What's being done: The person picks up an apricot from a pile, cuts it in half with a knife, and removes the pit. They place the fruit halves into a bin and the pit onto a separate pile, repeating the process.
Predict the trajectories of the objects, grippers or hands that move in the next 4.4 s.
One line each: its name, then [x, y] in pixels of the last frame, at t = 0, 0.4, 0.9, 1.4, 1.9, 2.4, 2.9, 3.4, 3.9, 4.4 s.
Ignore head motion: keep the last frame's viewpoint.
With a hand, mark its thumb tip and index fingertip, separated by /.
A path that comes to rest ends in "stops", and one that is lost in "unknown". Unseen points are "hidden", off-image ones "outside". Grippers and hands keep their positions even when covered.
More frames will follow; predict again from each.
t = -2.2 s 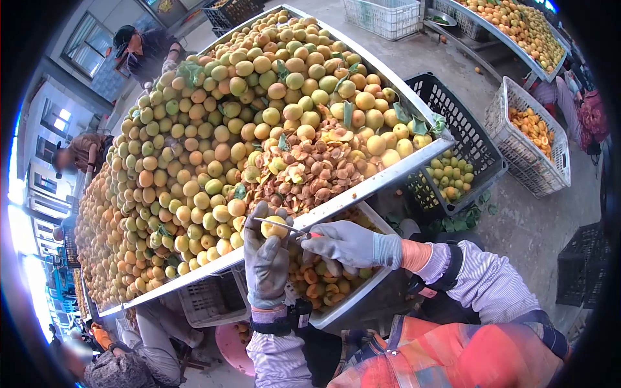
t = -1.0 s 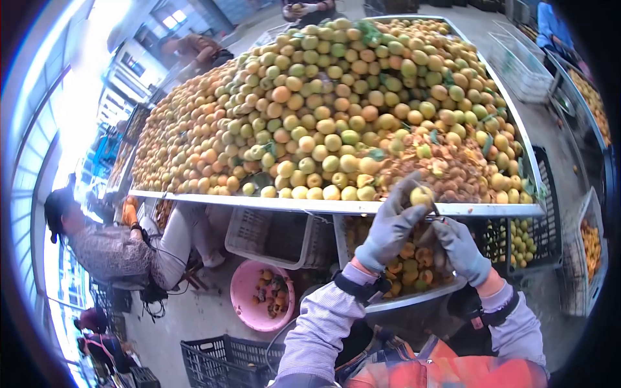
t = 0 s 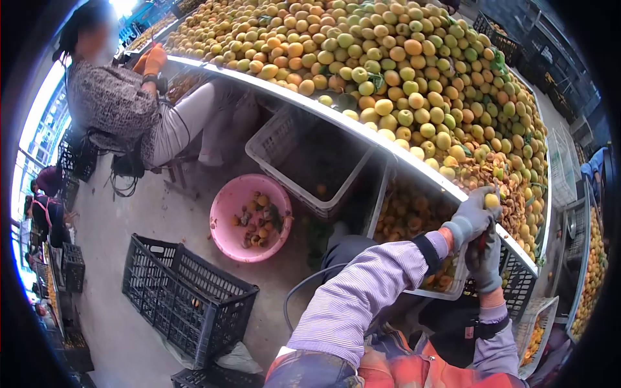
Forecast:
red-handled knife: [487, 231] [496, 224] [494, 230] [494, 209] [502, 215] [529, 213] [517, 212] [508, 213] [504, 214] [524, 218]
yellow apricot: [492, 201] [492, 204] [495, 194] [486, 191] [496, 192] [501, 198] [505, 214] [499, 203] [492, 220] [496, 217]
left hand: [498, 205]/[494, 199] [501, 205]/[495, 207] [505, 199]/[496, 199] [500, 197]/[487, 192] [495, 185]/[495, 196] [504, 206]/[505, 188] [506, 220]/[499, 201] [499, 188]/[504, 203] [487, 232]/[497, 205] [498, 226]/[501, 205]
right hand: [477, 241]/[487, 218] [493, 235]/[480, 225] [492, 227]/[473, 232] [495, 219]/[477, 226] [505, 211]/[495, 229] [535, 211]/[511, 211] [519, 208]/[501, 219] [506, 214]/[496, 216] [503, 213]/[495, 213] [523, 214]/[515, 216]

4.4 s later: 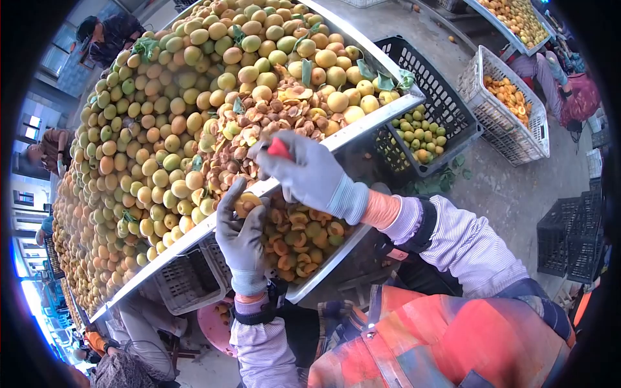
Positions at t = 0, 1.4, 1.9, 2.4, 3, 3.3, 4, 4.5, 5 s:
red-handled knife: [276, 146] [311, 125] [325, 86] [334, 85] [301, 106] [270, 143] [264, 170] [270, 164] [274, 126]
yellow apricot: [247, 205] [286, 205] [273, 189] [247, 181] hidden hidden hidden hidden hidden
yellow-green apricot: hidden hidden hidden hidden hidden hidden [223, 193] [246, 191] [222, 194]
left hand: [260, 207]/[242, 182] [296, 208]/[282, 187] [262, 176]/[274, 167] [235, 153]/[255, 165] [217, 229]/[215, 222] [183, 201]/[172, 179] [231, 198]/[216, 177] [257, 198]/[243, 173] [221, 207]/[214, 177]
right hand: [260, 160]/[265, 162] [286, 122]/[279, 141] [307, 77]/[296, 95] [319, 76]/[305, 95] [281, 109]/[276, 138] [253, 151]/[270, 166] [240, 186]/[262, 195] [251, 174]/[268, 175] [259, 138]/[276, 144]

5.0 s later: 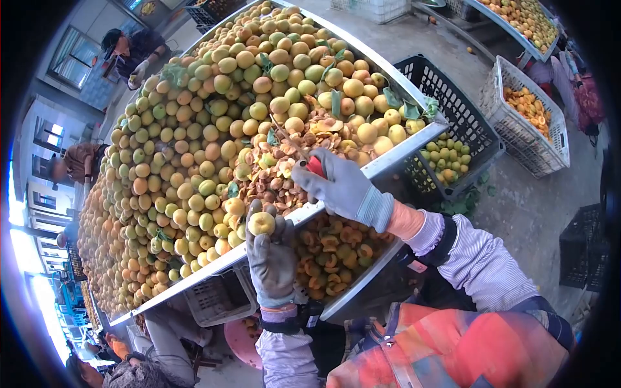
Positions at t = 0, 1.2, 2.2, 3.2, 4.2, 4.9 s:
red-handled knife: [310, 163] [293, 230] [298, 234] [304, 233] [310, 236] [315, 232]
yellow-green apricot: [261, 224] [263, 227] [259, 229] [264, 230] [272, 234] [274, 233]
left hand: [262, 238]/[253, 208] [269, 239]/[252, 207] [251, 242]/[260, 210] [257, 239]/[269, 209] [270, 242]/[271, 210] [284, 235]/[280, 215]
right hand: [296, 176]/[311, 179] [291, 242]/[309, 250] [293, 245]/[313, 254] [298, 245]/[326, 265] [304, 249]/[330, 259] [310, 246]/[336, 257]

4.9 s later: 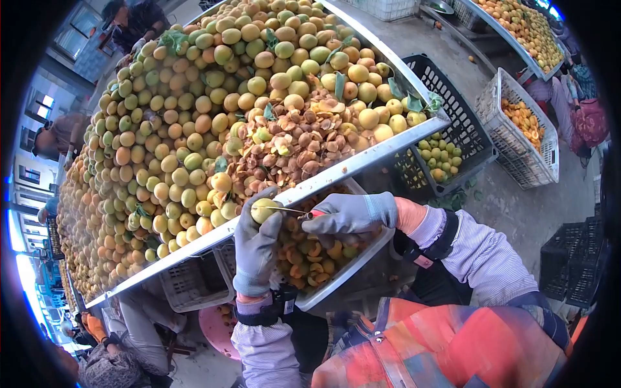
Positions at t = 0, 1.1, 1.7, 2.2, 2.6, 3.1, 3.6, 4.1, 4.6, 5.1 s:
red-handled knife: [310, 213] [295, 179] [272, 190] [301, 162] [289, 184] [342, 130] [333, 152] [308, 161] [316, 145] [354, 110]
yellow-green apricot: [266, 211] [290, 215] [260, 218] [295, 198] [273, 210] [313, 219] [320, 231] [312, 234] [298, 224] [302, 219]
left hand: [277, 214]/[272, 193] [310, 216]/[281, 193] [231, 215]/[262, 207] [272, 217]/[265, 193] [279, 213]/[275, 190] [301, 218]/[307, 206] [327, 224]/[323, 219] [333, 235]/[310, 203] [277, 216]/[288, 209] [296, 206]/[304, 198]
right hand: [305, 228]/[330, 243] [276, 186]/[288, 200] [256, 197]/[274, 204] [295, 196]/[281, 178] [279, 199]/[282, 201] [320, 139]/[295, 153] [301, 156]/[300, 190] [271, 174]/[279, 200] [296, 139]/[285, 163] [336, 99]/[317, 127]

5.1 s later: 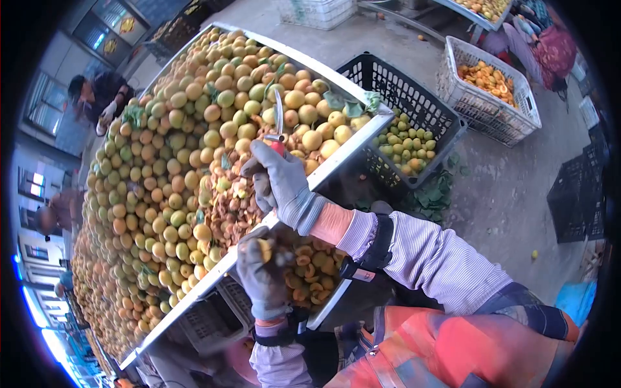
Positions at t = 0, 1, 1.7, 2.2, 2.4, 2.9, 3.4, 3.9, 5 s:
red-handled knife: [277, 145] [267, 166] [261, 183] [258, 192] [258, 195] [258, 190] [248, 223] [249, 225] [251, 246]
yellow apricot: hidden hidden hidden hidden hidden hidden [158, 223] [156, 237] [229, 243]
left hand: [253, 241]/[264, 231] [262, 233]/[261, 245] [291, 262]/[282, 275] [332, 295]/[321, 309] [343, 297]/[332, 311] [278, 272]/[268, 268] [163, 224]/[150, 221] [154, 241]/[152, 231] [238, 251]/[219, 233]
right hand: [257, 141]/[250, 170] [247, 174]/[253, 196] [246, 194]/[256, 214] [246, 201]/[258, 222] [244, 207]/[257, 222] [246, 200]/[261, 207] [242, 236]/[259, 238] [242, 231]/[248, 246] [247, 254]/[264, 270]

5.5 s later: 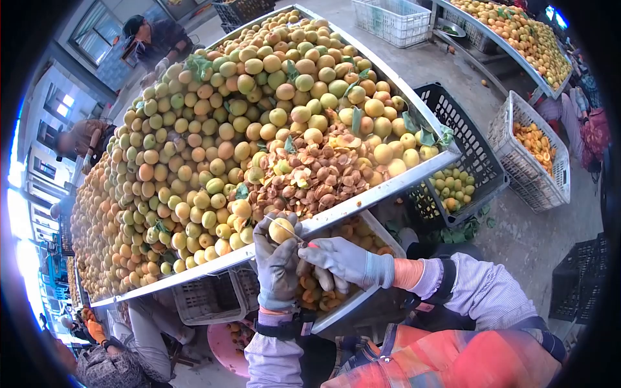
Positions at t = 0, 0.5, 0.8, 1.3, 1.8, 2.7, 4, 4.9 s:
red-handled knife: [307, 243] [308, 243] [309, 245] [306, 248] [301, 257] [305, 253] [304, 255] [310, 252]
yellow apricot: [281, 230] [283, 230] [286, 233] [290, 232] [276, 233] [280, 236] [287, 244] [270, 239]
left hand: [294, 242]/[271, 217] [288, 242]/[274, 217] [288, 245]/[275, 218] [287, 240]/[286, 217] [266, 240]/[271, 219] [278, 238]/[277, 218] [271, 238]/[299, 233] [260, 238]/[280, 225]
right hand: [303, 251]/[310, 269] [302, 250]/[307, 267] [305, 253]/[309, 277] [302, 256]/[306, 270] [296, 264]/[304, 279] [302, 267]/[305, 276] [300, 263]/[308, 275] [311, 263]/[303, 278]

